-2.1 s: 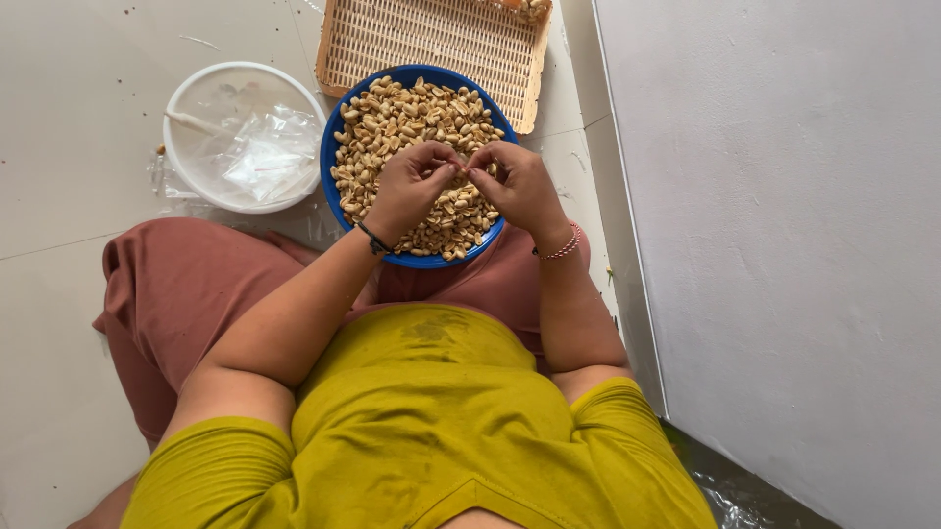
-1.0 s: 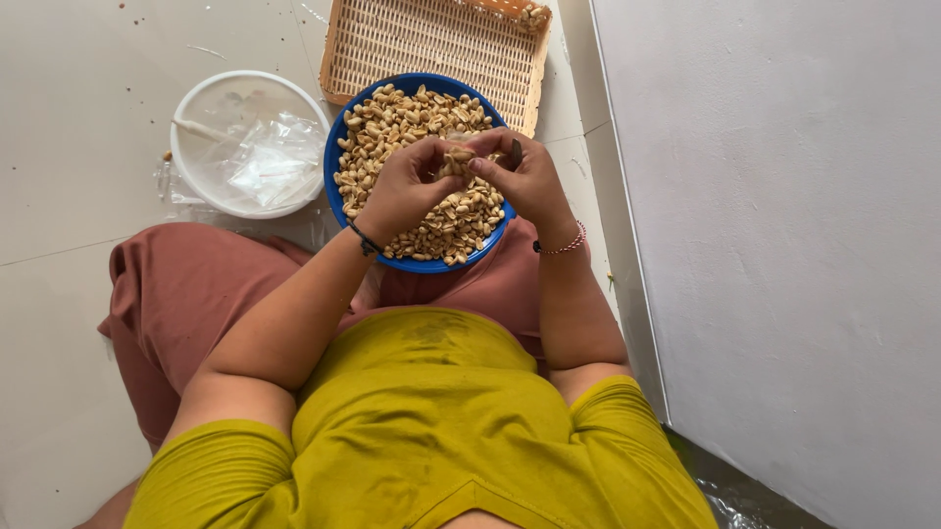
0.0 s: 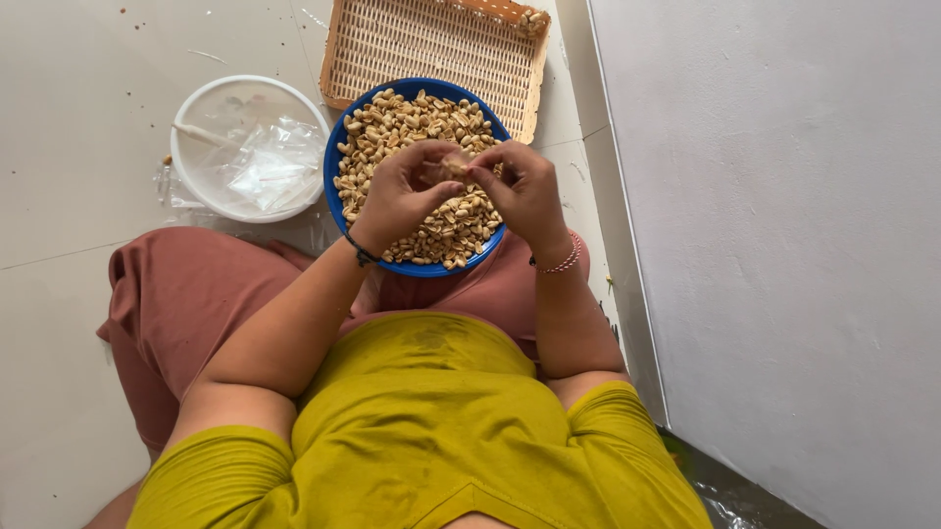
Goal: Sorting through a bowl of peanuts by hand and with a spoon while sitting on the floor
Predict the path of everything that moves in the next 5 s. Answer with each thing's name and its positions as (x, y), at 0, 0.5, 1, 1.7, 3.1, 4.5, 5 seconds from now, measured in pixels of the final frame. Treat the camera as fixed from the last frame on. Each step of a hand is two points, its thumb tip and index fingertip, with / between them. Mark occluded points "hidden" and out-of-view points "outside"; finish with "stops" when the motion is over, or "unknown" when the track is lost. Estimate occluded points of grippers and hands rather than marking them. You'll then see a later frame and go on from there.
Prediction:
metal spoon: (507, 173) (496, 167) hidden hidden (619, 189) hidden hidden
small clear plastic bag: (456, 166) (452, 169) (484, 128) (543, 27) (535, 27) stops
small clear plastic bag: hidden hidden hidden hidden hidden (427, 134) (428, 163)
left hand: (466, 183)/(465, 154) (465, 188)/(457, 164) (456, 184)/(443, 128) (433, 137)/(436, 114) (288, 156)/(289, 154) (441, 151)/(431, 143) (424, 160)/(419, 152)
right hand: (467, 170)/(469, 167) (453, 175)/(455, 153) (489, 124)/(490, 119) (551, 33)/(550, 31) (674, 146)/(618, 135) (437, 149)/(443, 151) (434, 154)/(432, 161)

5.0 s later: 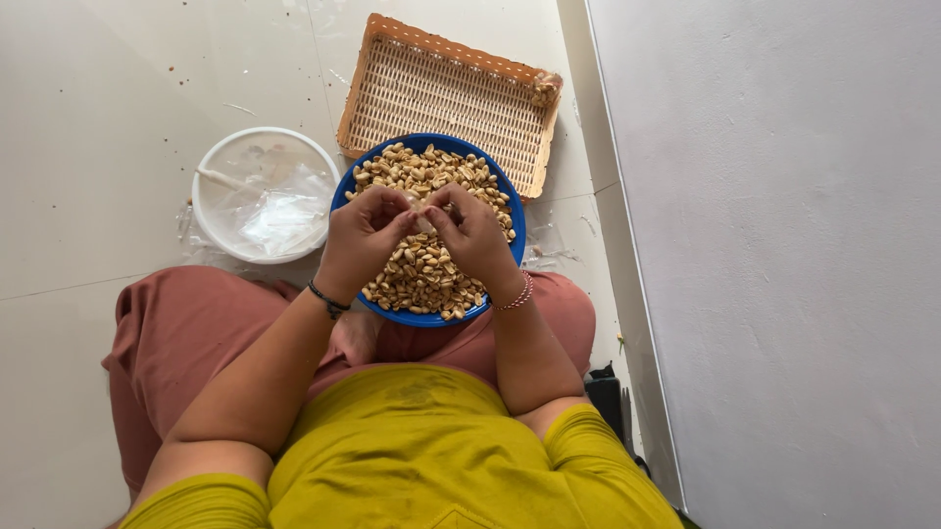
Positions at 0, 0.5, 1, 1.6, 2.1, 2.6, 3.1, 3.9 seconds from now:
metal spoon: hidden hidden (514, 237) (511, 235) (537, 218) (520, 203) (502, 217) (522, 212)
small clear plastic bag: (421, 215) (418, 221) (419, 226) (417, 230) (402, 223) (394, 225) (398, 228) (423, 212)
left hand: (417, 212)/(413, 204) (418, 233)/(424, 212) (433, 235)/(429, 181) (418, 231)/(421, 211) (419, 215)/(403, 210) (415, 219)/(395, 215) (422, 225)/(401, 216) (432, 222)/(416, 209)
right hand: (427, 207)/(424, 213) (425, 227)/(414, 224) (420, 224)/(415, 216) (423, 230)/(416, 221) (562, 199)/(527, 193) (548, 191)/(527, 198) (536, 186)/(505, 209) (573, 186)/(525, 201)

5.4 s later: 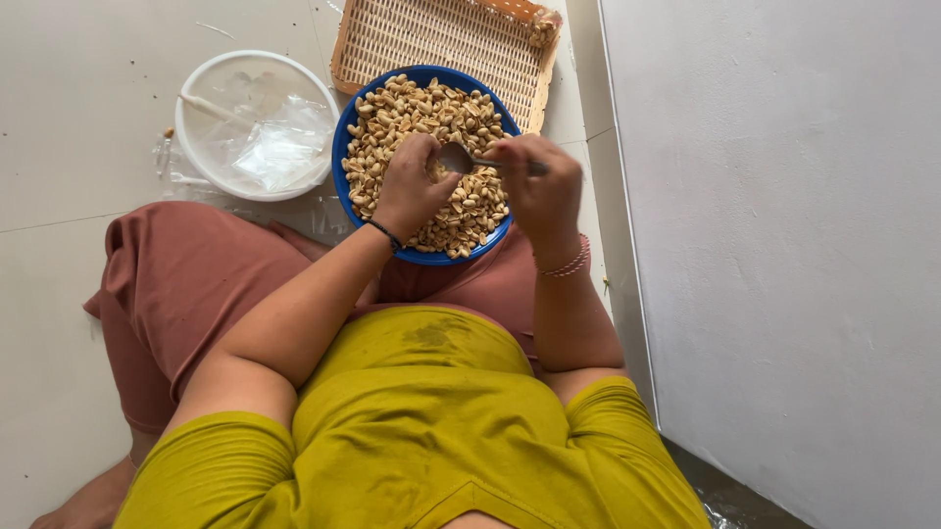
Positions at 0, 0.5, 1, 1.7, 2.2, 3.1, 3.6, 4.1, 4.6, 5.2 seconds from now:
metal spoon: (487, 163) (520, 158) (513, 165) (518, 151) (500, 166) (511, 167) (524, 160) (515, 172) (500, 185) (511, 167)
small clear plastic bag: (438, 168) (428, 166) (433, 168) (449, 161) (448, 166) (434, 165) (439, 169) (442, 169) (437, 171) (462, 160)
left hand: (454, 178)/(437, 162) (448, 168)/(427, 157) (455, 169)/(434, 161) (456, 176)/(439, 160) (462, 182)/(446, 160) (452, 168)/(435, 154) (455, 177)/(439, 159) (451, 177)/(439, 148) (449, 199)/(443, 115) (463, 164)/(465, 140)
right hand: (501, 144)/(489, 156) (556, 136)/(528, 155) (556, 138)/(522, 156) (576, 119)/(529, 143) (516, 144)/(500, 165) (545, 140)/(516, 161) (583, 138)/(542, 154) (562, 194)/(521, 178) (504, 158)/(494, 145) (464, 178)/(472, 156)

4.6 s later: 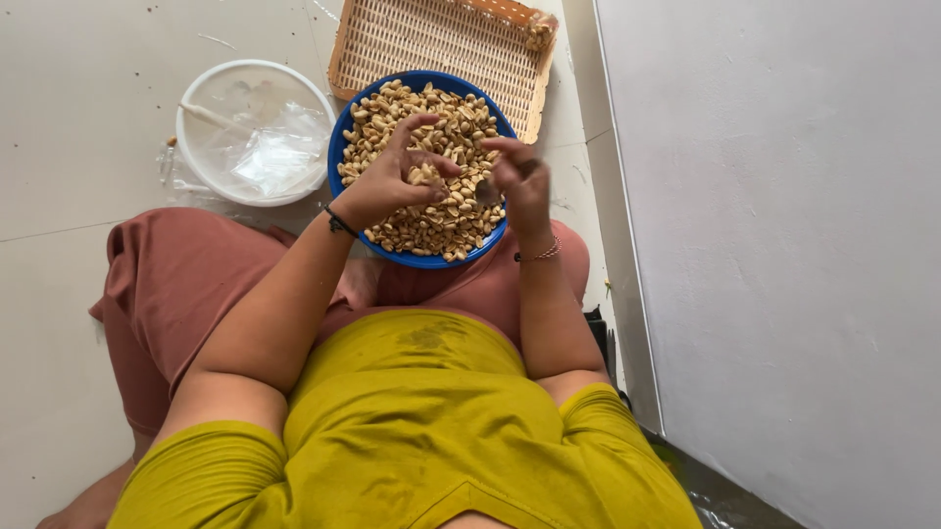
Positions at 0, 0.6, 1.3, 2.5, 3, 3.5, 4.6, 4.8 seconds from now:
metal spoon: (491, 188) (502, 170) (502, 172) (507, 171) (501, 175) (489, 176) (502, 182) (544, 146)
small clear plastic bag: (428, 175) (452, 163) (456, 162) (462, 164) (458, 170) (461, 179) (461, 187) (515, 109)
left hand: (441, 203)/(434, 120) (453, 168)/(454, 144) (460, 181)/(454, 151) (471, 182)/(459, 120) (460, 174)/(460, 164) (456, 175)/(460, 178) (462, 175)/(461, 169) (440, 150)/(436, 124)
right hand: (494, 161)/(484, 148) (455, 181)/(462, 159) (454, 180)/(464, 165) (475, 156)/(473, 158) (459, 178)/(465, 162) (458, 174)/(456, 180) (459, 182)/(460, 176) (537, 110)/(536, 109)

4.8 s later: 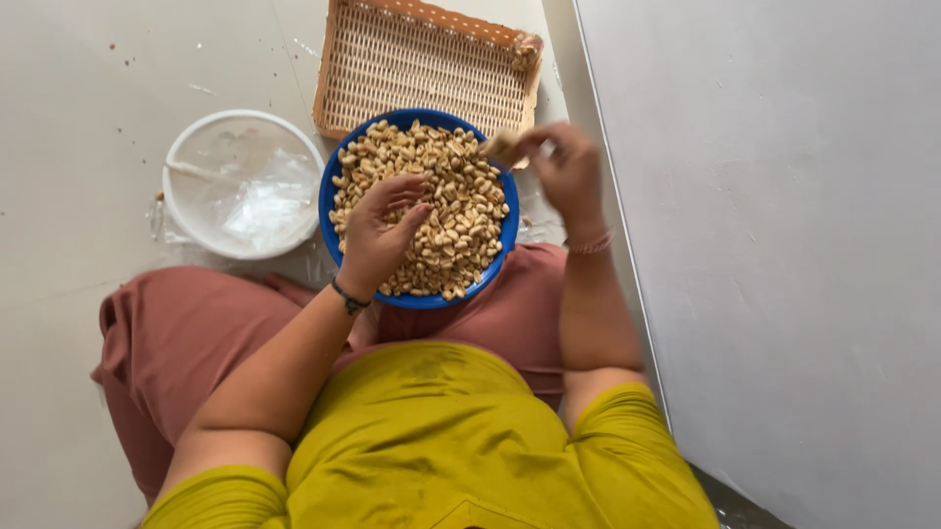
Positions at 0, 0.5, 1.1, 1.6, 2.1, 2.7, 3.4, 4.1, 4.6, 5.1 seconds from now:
metal spoon: (533, 179) (592, 109) (584, 110) (588, 104) (588, 107) (596, 153) (606, 226) (482, 227) (476, 232) (471, 247)
small clear plastic bag: (501, 150) (531, 64) stops
small clear plastic bag: hidden hidden hidden hidden hidden hidden hidden (410, 207) (423, 214) (425, 234)
left hand: (428, 199)/(422, 174) (391, 164)/(393, 153) (392, 161)/(394, 150) (391, 165)/(394, 154) (393, 165)/(394, 154) (290, 142)/(280, 122) (279, 170)/(268, 168) (394, 184)/(388, 184) (413, 203)/(405, 200) (425, 222)/(412, 204)
right hand: (524, 147)/(523, 147) (543, 61)/(542, 62) (540, 66)/(537, 60) (539, 63)/(538, 61) (546, 68)/(540, 54) (662, 106)/(617, 95) (678, 180)/(627, 169) (438, 216)/(438, 201) (435, 216)/(438, 216) (440, 235)/(426, 235)

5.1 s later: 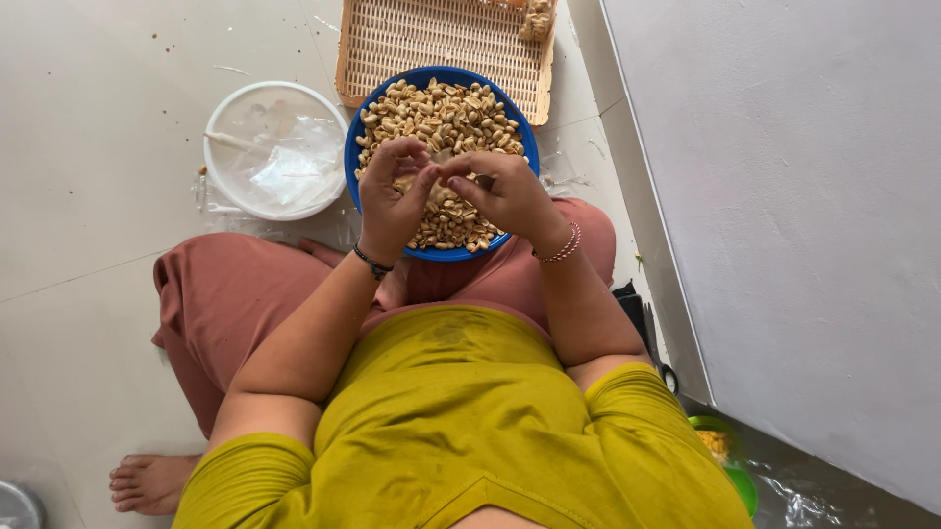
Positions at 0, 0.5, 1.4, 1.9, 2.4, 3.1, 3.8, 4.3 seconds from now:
metal spoon: (482, 182) (512, 202) (515, 197) (594, 118) (517, 133) (505, 149) (533, 136) (513, 126)
small clear plastic bag: (437, 173) (439, 208) (437, 195) (429, 182) (433, 167) (445, 150) (435, 152) (457, 149)
left hand: (436, 163)/(423, 145) (459, 237)/(473, 191) (460, 208)/(464, 189) (459, 191)/(444, 181) (461, 174)/(448, 163) (471, 160)/(456, 153) (448, 155)/(435, 147) (456, 158)/(456, 151)
right hand: (451, 173)/(437, 172) (449, 223)/(449, 223) (459, 212)/(448, 207) (629, 94)/(579, 104) (551, 99)/(518, 129) (533, 116)/(509, 140) (589, 101)/(551, 126) (557, 81)/(527, 118)

